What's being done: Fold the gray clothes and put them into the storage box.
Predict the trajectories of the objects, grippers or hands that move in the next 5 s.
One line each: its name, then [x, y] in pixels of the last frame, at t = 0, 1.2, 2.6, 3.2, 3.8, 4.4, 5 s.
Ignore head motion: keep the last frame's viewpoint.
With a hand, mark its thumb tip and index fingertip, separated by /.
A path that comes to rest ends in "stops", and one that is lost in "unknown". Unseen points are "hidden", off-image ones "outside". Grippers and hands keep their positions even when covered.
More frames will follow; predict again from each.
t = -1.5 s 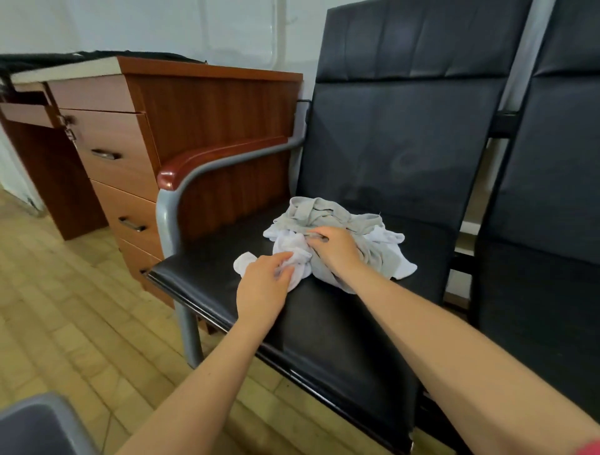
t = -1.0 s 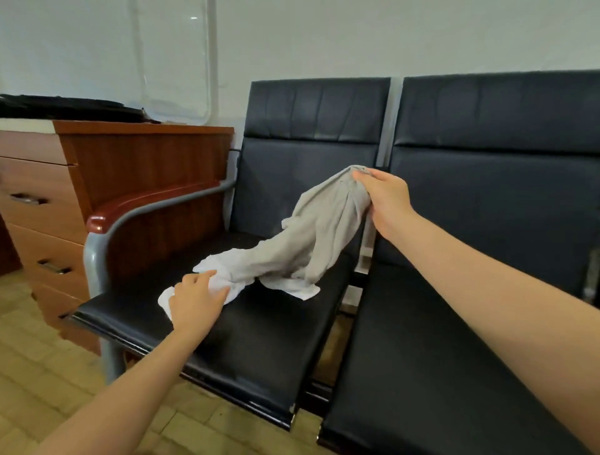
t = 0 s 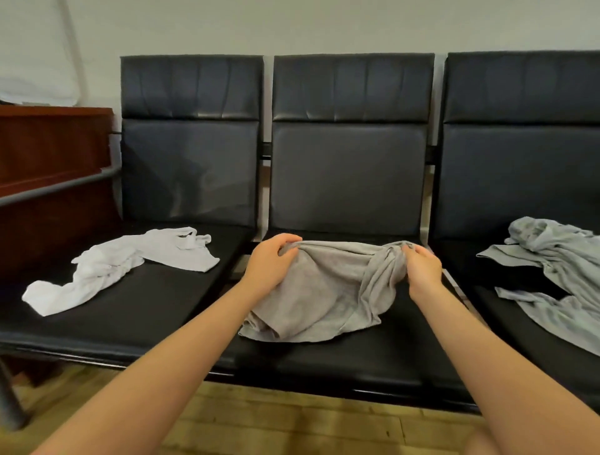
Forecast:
gray tank top: [323, 289] [320, 304] [306, 302] [322, 314] [290, 317] [289, 310] [292, 312]
left hand: [294, 248]/[301, 239] [292, 279]/[289, 274] [260, 270]/[260, 279] [276, 253]/[278, 247] [231, 257]/[234, 253] [252, 245]/[258, 240] [244, 245]/[252, 241]
right hand: [402, 247]/[399, 242] [371, 283]/[383, 271] [329, 280]/[334, 266] [329, 275]/[329, 273] [310, 270]/[307, 275] [302, 231]/[306, 244] [337, 254]/[335, 253]

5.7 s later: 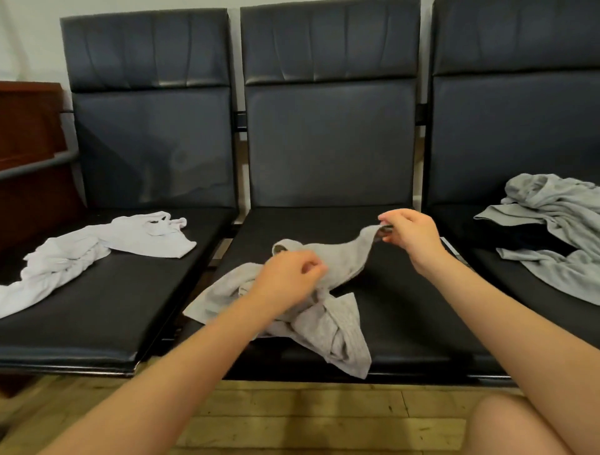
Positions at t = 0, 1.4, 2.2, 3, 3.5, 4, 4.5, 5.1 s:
gray tank top: [305, 305] [311, 299] [311, 303] [307, 301] [313, 261] [316, 278] [315, 273] [323, 271]
left hand: [321, 261]/[320, 265] [301, 245]/[305, 250] [312, 229]/[312, 240] [301, 221]/[307, 218] [285, 153]/[284, 153] [318, 215]/[308, 219] [282, 207]/[287, 194] [293, 216]/[283, 215]
right hand: [385, 216]/[377, 217] [398, 256]/[390, 257] [389, 246]/[379, 242] [389, 252]/[385, 239] [384, 166]/[379, 164] [359, 216]/[361, 212] [354, 220]/[352, 229] [361, 220]/[376, 211]

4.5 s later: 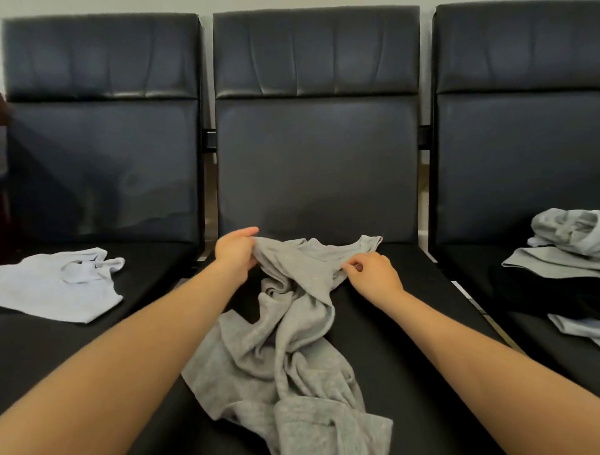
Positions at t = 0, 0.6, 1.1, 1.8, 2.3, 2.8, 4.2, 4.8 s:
gray tank top: [292, 338] [303, 336] [309, 320] [307, 326] [305, 336] [297, 315] [285, 360] [297, 393]
left hand: [251, 245]/[258, 228] [264, 258]/[252, 255] [219, 235]/[225, 223] [228, 305]/[223, 284] [230, 333]/[232, 315] [163, 244]/[165, 227] [168, 356]/[184, 335] [115, 285]/[132, 258]
right hand: [346, 264]/[344, 276] [355, 264]/[375, 251] [382, 247]/[388, 235] [375, 296]/[377, 288] [380, 336]/[374, 304] [433, 233]/[433, 220] [379, 352]/[371, 318] [489, 275]/[477, 251]

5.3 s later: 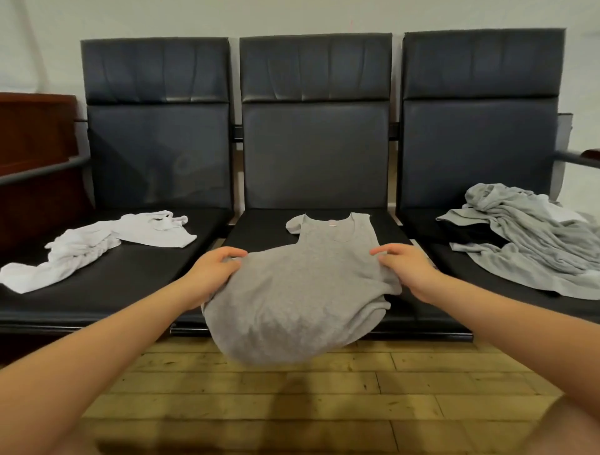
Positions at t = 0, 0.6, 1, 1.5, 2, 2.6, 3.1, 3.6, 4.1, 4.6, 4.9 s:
gray tank top: [305, 286] [332, 325] [329, 298] [332, 297] [318, 287] [324, 276] [317, 258] [313, 245] [322, 285] [329, 298] [328, 299]
left hand: [241, 259]/[250, 250] [251, 297]/[254, 283] [282, 268]/[266, 246] [302, 250]/[297, 255] [270, 218]/[267, 212] [294, 220]/[288, 208] [269, 172]/[270, 170] [274, 160]/[277, 160] [272, 241]/[279, 239] [286, 233]/[288, 224] [281, 233]/[277, 227]
right hand: [381, 256]/[367, 254] [408, 273]/[406, 279] [371, 260]/[389, 248] [364, 246]/[371, 241] [368, 242]/[368, 236] [353, 215]/[362, 213] [348, 179]/[349, 179] [341, 163]/[341, 162] [361, 242]/[364, 242] [354, 226]/[352, 215] [353, 236]/[353, 225]

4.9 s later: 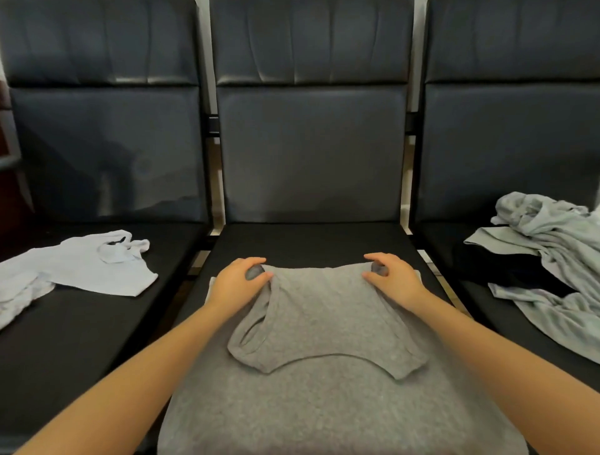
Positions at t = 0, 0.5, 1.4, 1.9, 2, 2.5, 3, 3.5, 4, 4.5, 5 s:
gray tank top: [333, 366] [321, 324] [313, 338] [304, 354] [303, 354] [309, 319] [315, 346] [315, 381] [306, 315] [303, 325] [304, 342]
left hand: [269, 270]/[265, 259] [267, 231]/[265, 230] [296, 327]/[303, 321] [270, 446]/[286, 424] [270, 415]/[281, 409] [216, 360]/[222, 349] [204, 363]/[224, 361] [167, 342]/[180, 343] [201, 251]/[211, 248] [189, 298]/[185, 281] [179, 364]/[180, 338]
right hand: [364, 273]/[364, 255] [362, 231]/[362, 231] [333, 317]/[328, 312] outside/[323, 416] outside/[322, 419] [437, 338]/[416, 331] [432, 342]/[415, 353] [449, 302]/[438, 316] [411, 252]/[407, 255] [399, 286]/[411, 269] [422, 343]/[421, 320]

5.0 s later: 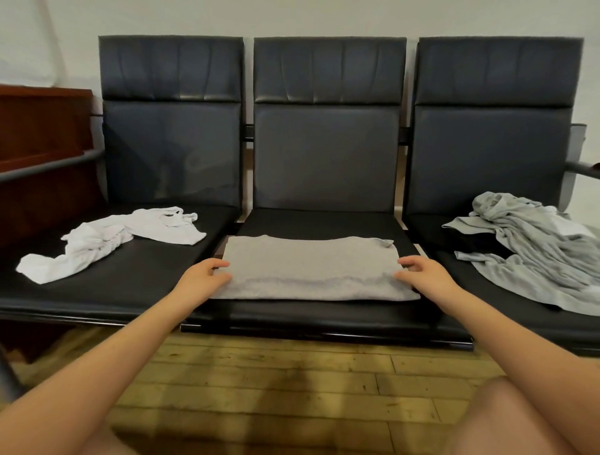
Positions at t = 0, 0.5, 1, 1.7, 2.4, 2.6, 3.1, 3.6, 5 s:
gray tank top: [312, 269] [318, 280] [321, 299] [327, 284] [318, 271] [315, 275] [304, 275] [284, 275] [296, 275]
left hand: [231, 272]/[230, 261] [227, 272]/[230, 264] [216, 317]/[222, 294] [279, 262]/[276, 251] [303, 286]/[304, 270] [308, 291]/[309, 275] [276, 265]/[281, 256] [258, 262]/[264, 258] [290, 264]/[287, 249]
right hand: [393, 274]/[395, 263] [416, 282]/[408, 276] [432, 308]/[418, 287] [378, 255]/[385, 247] [380, 275]/[404, 265] [386, 276]/[392, 259] [362, 231]/[356, 216] [301, 244]/[295, 251] [328, 260]/[330, 239]

